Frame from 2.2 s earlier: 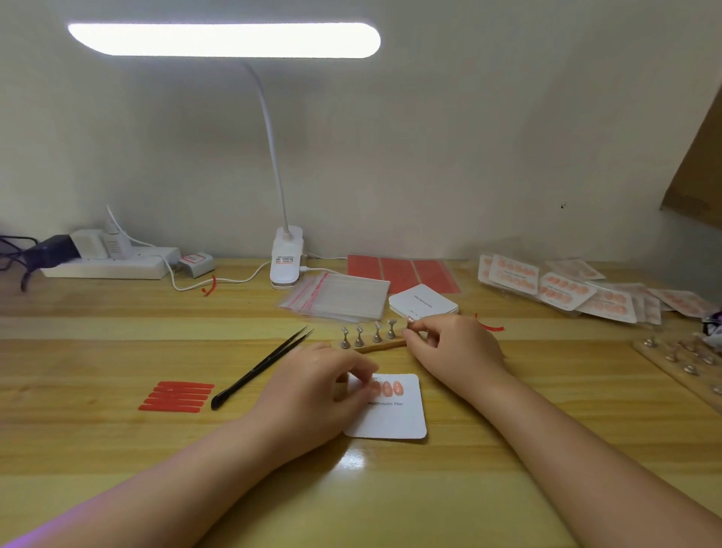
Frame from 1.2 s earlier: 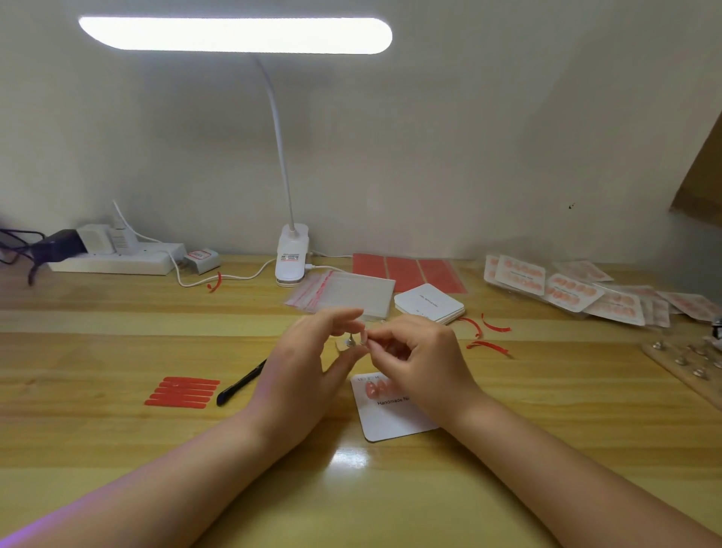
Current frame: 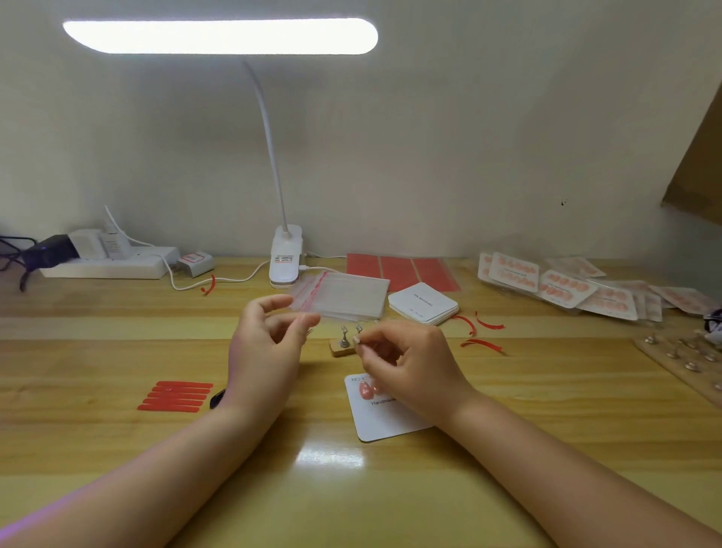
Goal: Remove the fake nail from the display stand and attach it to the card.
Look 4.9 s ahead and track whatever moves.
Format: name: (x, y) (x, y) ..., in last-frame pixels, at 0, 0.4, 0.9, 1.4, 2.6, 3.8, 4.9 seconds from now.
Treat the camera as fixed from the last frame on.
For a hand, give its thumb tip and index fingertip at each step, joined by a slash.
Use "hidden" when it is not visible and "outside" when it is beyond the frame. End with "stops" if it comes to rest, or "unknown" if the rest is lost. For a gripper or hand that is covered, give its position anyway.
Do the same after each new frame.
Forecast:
white nail card: (389, 404) (389, 404) (389, 404) (389, 404) (389, 404) (387, 399) (365, 359)
metal nail holder peg: (359, 341) (405, 318) (409, 323) hidden hidden (406, 325) (406, 325)
small pink fake nail: (310, 329) (337, 331) (340, 334) (345, 333) (351, 335) hidden hidden
left hand: (316, 311)/(296, 296) (338, 332)/(316, 303) (344, 338)/(323, 306) (349, 337)/(331, 315) (352, 342)/(336, 298) (359, 354)/(347, 313) (348, 338)/(335, 303)
right hand: (365, 346)/(358, 345) (405, 314)/(402, 316) (405, 326)/(404, 328) (357, 351)/(346, 339) (361, 337)/(350, 335) (405, 430)/(394, 363) (395, 356)/(389, 340)

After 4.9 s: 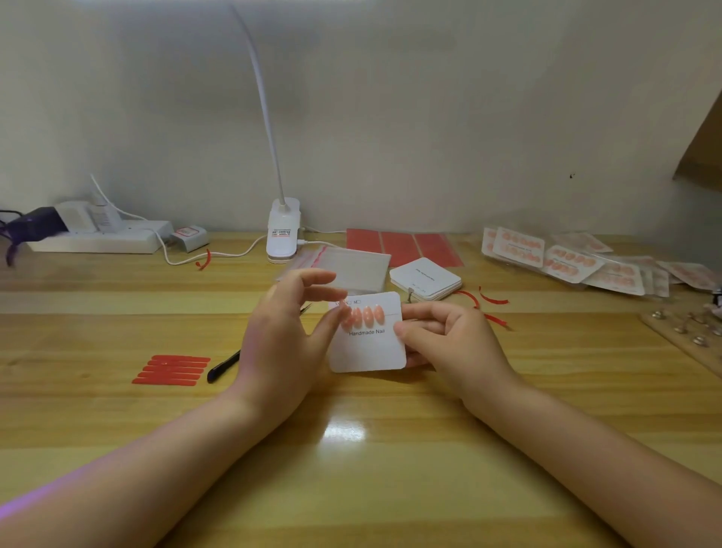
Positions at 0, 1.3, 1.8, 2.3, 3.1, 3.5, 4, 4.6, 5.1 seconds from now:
white nail card: (367, 332) (347, 339) (346, 342) (358, 325) (380, 329) (377, 326) (370, 330) (356, 346) (352, 347)
small pink fake nail: hidden hidden hidden (386, 308) (405, 307) (405, 307) (398, 311) stops
left hand: (349, 310)/(336, 273) (371, 322)/(359, 282) (371, 323)/(363, 284) (350, 302)/(340, 262) (375, 332)/(355, 271) (370, 331)/(348, 275) (369, 323)/(345, 270) (374, 328)/(370, 291) (375, 327)/(372, 293)
right hand: (397, 329)/(391, 313) (373, 335)/(365, 317) (372, 341)/(364, 319) (391, 326)/(383, 307) (402, 305)/(395, 317) (416, 293)/(390, 312) (398, 309)/(383, 318) (385, 318)/(364, 335) (386, 317)/(364, 340)

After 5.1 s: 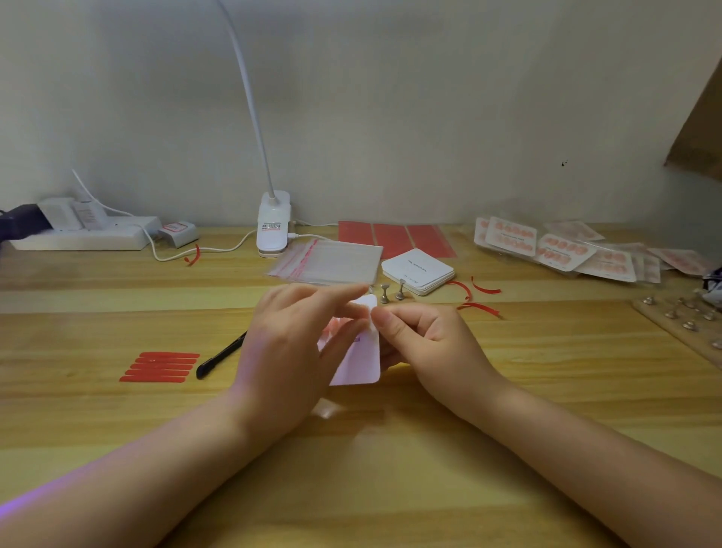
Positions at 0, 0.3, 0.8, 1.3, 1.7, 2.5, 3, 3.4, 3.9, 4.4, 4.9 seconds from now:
white nail card: (343, 339) (354, 324) (367, 323) (366, 323) (375, 324) (358, 326) (358, 336) (357, 365) stops
wooden nail display stand: hidden hidden hidden hidden hidden hidden (373, 305) (373, 305) (372, 309) (393, 306) (598, 316)
metal nail holder peg: (400, 290) (400, 290) (400, 290) (400, 290) (400, 290) (400, 290) (400, 290) (400, 290) (401, 290) (430, 296) (634, 318)
small pink fake nail: (383, 303) (381, 304) (389, 303) (396, 302) (402, 301) hidden hidden (381, 349) stops
left hand: (365, 319)/(362, 284) (347, 305)/(345, 260) (352, 306)/(341, 272) (350, 305)/(338, 273) (335, 293)/(341, 269) (344, 301)/(351, 304) (347, 308)/(346, 322) (350, 332)/(335, 316) (337, 317)/(337, 318) (341, 322)/(337, 314) (344, 321)/(340, 315)
right hand: (377, 309)/(355, 332) (389, 298)/(367, 312) (392, 294)/(376, 311) (394, 294)/(379, 313) (397, 296)/(384, 310) (389, 302)/(376, 316) (382, 313)/(386, 336) (382, 323)/(403, 340) (399, 304)/(400, 277) (421, 315)/(435, 308) (605, 331)/(636, 344)

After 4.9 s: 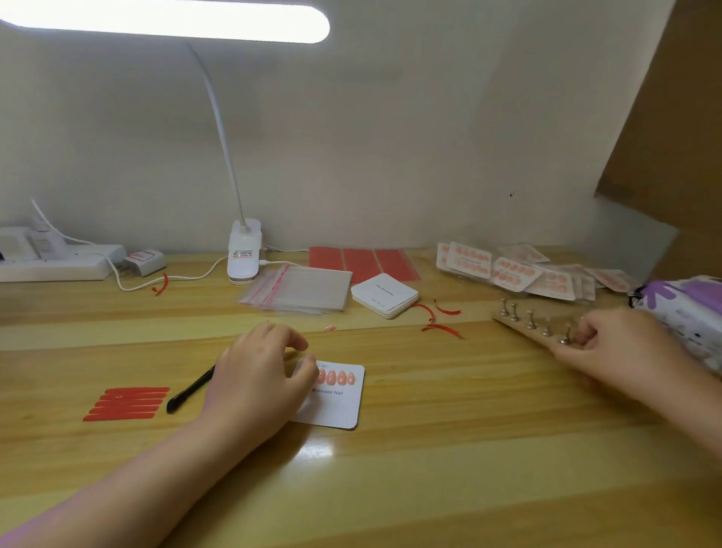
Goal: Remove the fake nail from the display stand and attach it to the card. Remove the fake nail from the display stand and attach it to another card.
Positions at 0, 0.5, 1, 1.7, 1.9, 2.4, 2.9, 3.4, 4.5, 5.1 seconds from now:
wooden nail display stand: (535, 336) (600, 351) (607, 345) (593, 344) stops
left hand: (313, 348)/(309, 342) (311, 348)/(306, 343) (310, 350)/(306, 346) (309, 352)/(303, 346) (309, 347)/(304, 336) (293, 342)/(295, 338) (241, 292)/(236, 272) outside (53, 331)/(58, 299) outside
right hand: (547, 346)/(572, 357) (604, 364)/(633, 366) (594, 344)/(625, 344) (550, 323)/(583, 310) (441, 325)/(449, 311) (275, 433)/(280, 370) (233, 388)/(261, 333) (226, 392)/(236, 377) (238, 390)/(247, 385) (247, 390)/(251, 383)

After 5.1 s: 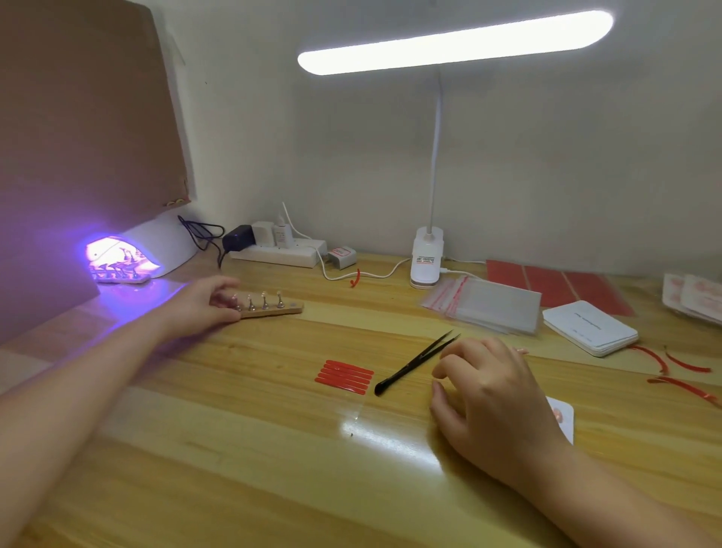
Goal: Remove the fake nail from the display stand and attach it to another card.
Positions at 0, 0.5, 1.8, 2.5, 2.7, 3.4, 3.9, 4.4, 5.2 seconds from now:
white nail card: (544, 425) (544, 425) (527, 422) (518, 409) (523, 422) (536, 440) stops
wooden nail display stand: (259, 311) (477, 305) (527, 367) (526, 367) (531, 371) (540, 369) (538, 364) stops
metal nail holder peg: hidden (446, 291) (506, 349) (504, 350) (514, 359) (551, 370) stops
small pink fake nail: (559, 415) (559, 415) (557, 415) (553, 408) (563, 423) (580, 449) stops
pink patterned fake nail: hidden (449, 282) (510, 340) (508, 340) (519, 349) (552, 363) (548, 361) stops
left hand: (235, 320)/(238, 287) (448, 307)/(447, 263) (493, 381)/(517, 360) (476, 349)/(483, 317) (500, 366)/(498, 323) (521, 367)/(511, 321) (544, 372)/(549, 331) (540, 370)/(547, 330) (548, 350)/(532, 304)
right hand: (441, 393)/(449, 389) (571, 304)/(575, 292) (563, 367)/(585, 355) (574, 360)/(585, 366) (553, 365)/(560, 382) (544, 366)/(542, 378) (543, 374)/(540, 371) (542, 372)/(542, 374) (544, 368)/(545, 378)

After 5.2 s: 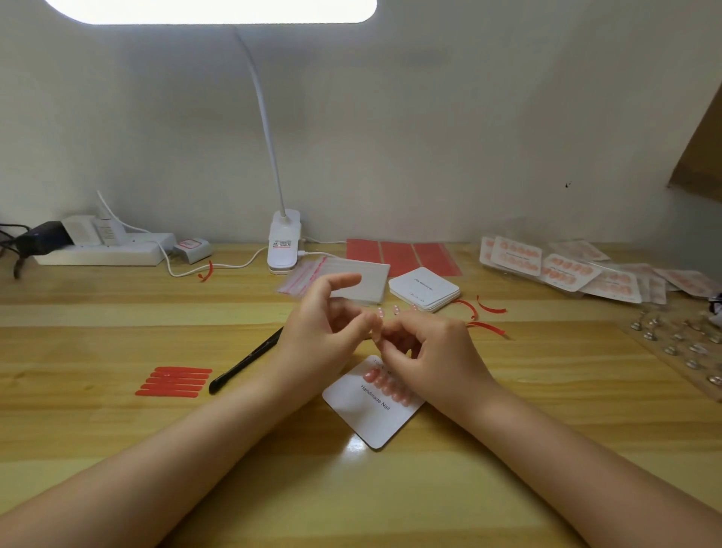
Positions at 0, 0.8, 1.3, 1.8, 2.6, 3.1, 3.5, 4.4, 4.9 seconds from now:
sheet of red adhesive strips: (174, 382) (174, 382) (174, 382) (174, 382) (174, 382) (173, 383) (194, 360) (313, 291) (318, 283)
metal nail holder peg: (378, 334) (385, 324) (363, 319) stops
pink patterned fake nail: (373, 323) (361, 315) hidden hidden (335, 345) stops
left hand: (377, 315)/(364, 274) (368, 318)/(346, 270) (347, 318)/(336, 280) (351, 329)/(341, 295) (343, 346)/(336, 314) (194, 392)/(169, 339) (189, 388)/(174, 342) (323, 323)/(331, 257) (334, 309)/(338, 247)
right hand: (379, 332)/(379, 342) (388, 330)/(386, 332) (358, 315)/(360, 318) (356, 310)/(362, 323) (368, 318)/(375, 336) (368, 322)/(385, 347) (361, 326)/(368, 340) (330, 275)/(328, 241) (335, 268)/(338, 241)

